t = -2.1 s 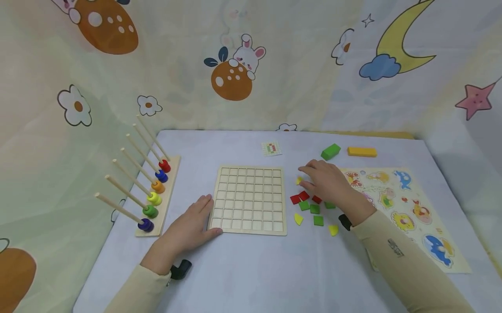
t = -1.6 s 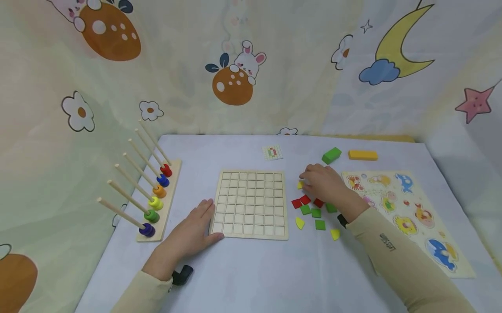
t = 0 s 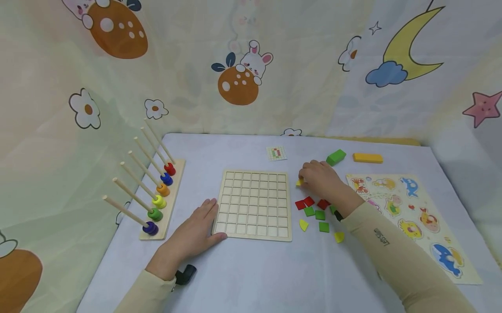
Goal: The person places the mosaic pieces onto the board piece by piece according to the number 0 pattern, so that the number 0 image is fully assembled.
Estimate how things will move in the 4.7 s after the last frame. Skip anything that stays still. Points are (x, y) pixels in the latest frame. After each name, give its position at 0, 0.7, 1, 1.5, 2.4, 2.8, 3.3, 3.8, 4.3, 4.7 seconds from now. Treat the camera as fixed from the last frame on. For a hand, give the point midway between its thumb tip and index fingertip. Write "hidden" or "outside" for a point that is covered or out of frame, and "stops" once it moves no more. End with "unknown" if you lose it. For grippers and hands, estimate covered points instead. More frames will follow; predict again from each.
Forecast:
yellow quarter-circle mosaic piece: (299, 183) (280, 181) (273, 180) (259, 180) (244, 183) stops
right hand: (304, 186) (285, 184) (278, 183) (264, 183) (248, 185) (248, 186) (248, 186) (260, 174) (286, 165) (304, 168)

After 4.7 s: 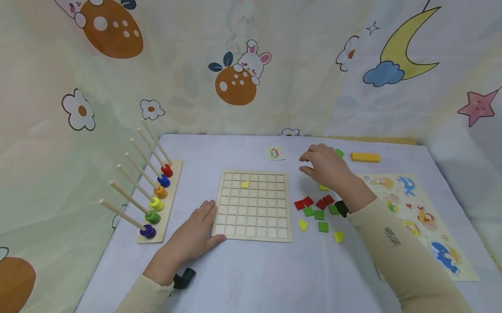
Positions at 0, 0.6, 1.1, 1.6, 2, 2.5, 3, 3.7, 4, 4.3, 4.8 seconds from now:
yellow quarter-circle mosaic piece: (323, 188) (323, 188) (322, 186) (322, 186) (321, 186) (314, 181) (301, 179) (274, 179) (269, 180) (264, 181) (262, 184)
right hand: (303, 168) (319, 175) (323, 184) (324, 189) (324, 189) (317, 185) (303, 182) (276, 183) (271, 184) (267, 185) (266, 188)

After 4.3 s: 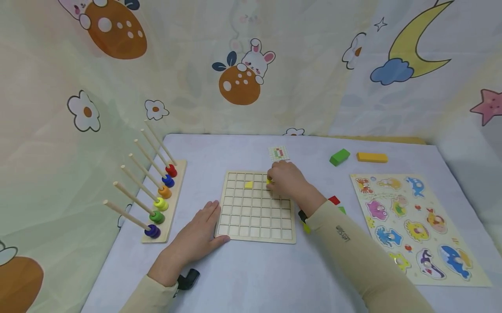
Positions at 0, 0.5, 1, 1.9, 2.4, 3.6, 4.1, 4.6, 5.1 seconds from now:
right hand: (271, 185) (270, 189) (269, 189) (277, 174) (301, 175) (339, 201) stops

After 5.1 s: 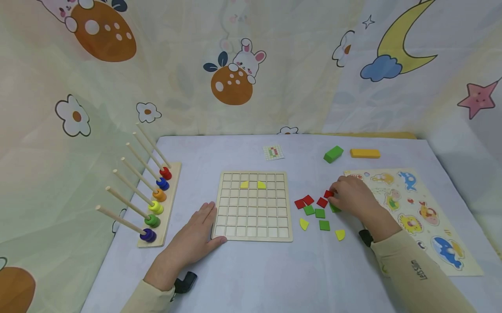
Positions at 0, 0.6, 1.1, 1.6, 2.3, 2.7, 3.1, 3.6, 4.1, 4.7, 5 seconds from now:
red square mosaic piece: (329, 195) (319, 187) (304, 184) (287, 183) (263, 183) (255, 184) stops
right hand: (333, 199) (323, 192) (308, 188) (291, 187) (267, 187) (261, 187) (258, 187) (257, 188) (257, 188) (272, 176) (283, 175)

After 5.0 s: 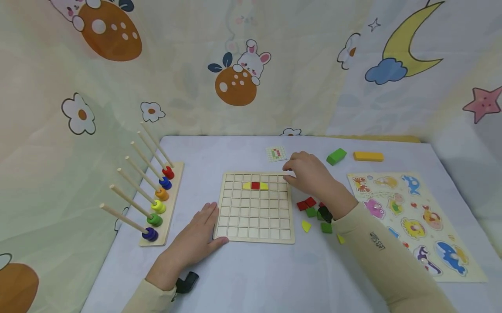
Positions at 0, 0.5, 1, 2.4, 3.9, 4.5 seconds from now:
red square mosaic piece: (324, 206) (324, 206) (324, 206) (325, 201) (301, 193) (277, 194)
right hand: (286, 176) (308, 184) (321, 194) (329, 205) (304, 197) (281, 198)

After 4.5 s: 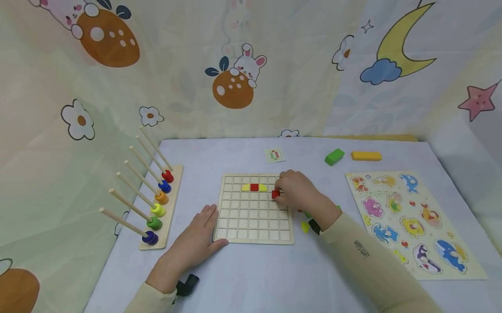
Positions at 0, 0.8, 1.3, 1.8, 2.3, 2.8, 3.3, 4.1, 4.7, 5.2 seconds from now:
red square mosaic piece: (275, 195) (263, 196) stops
red square mosaic piece: (309, 203) (309, 203) (309, 203) (309, 203) (309, 203) (309, 203) (309, 203) (310, 201) (309, 200) (295, 197)
right hand: (279, 199) (267, 198) (266, 198) (265, 197) (280, 192) (306, 198) (314, 204) (314, 204) (314, 204) (301, 200)

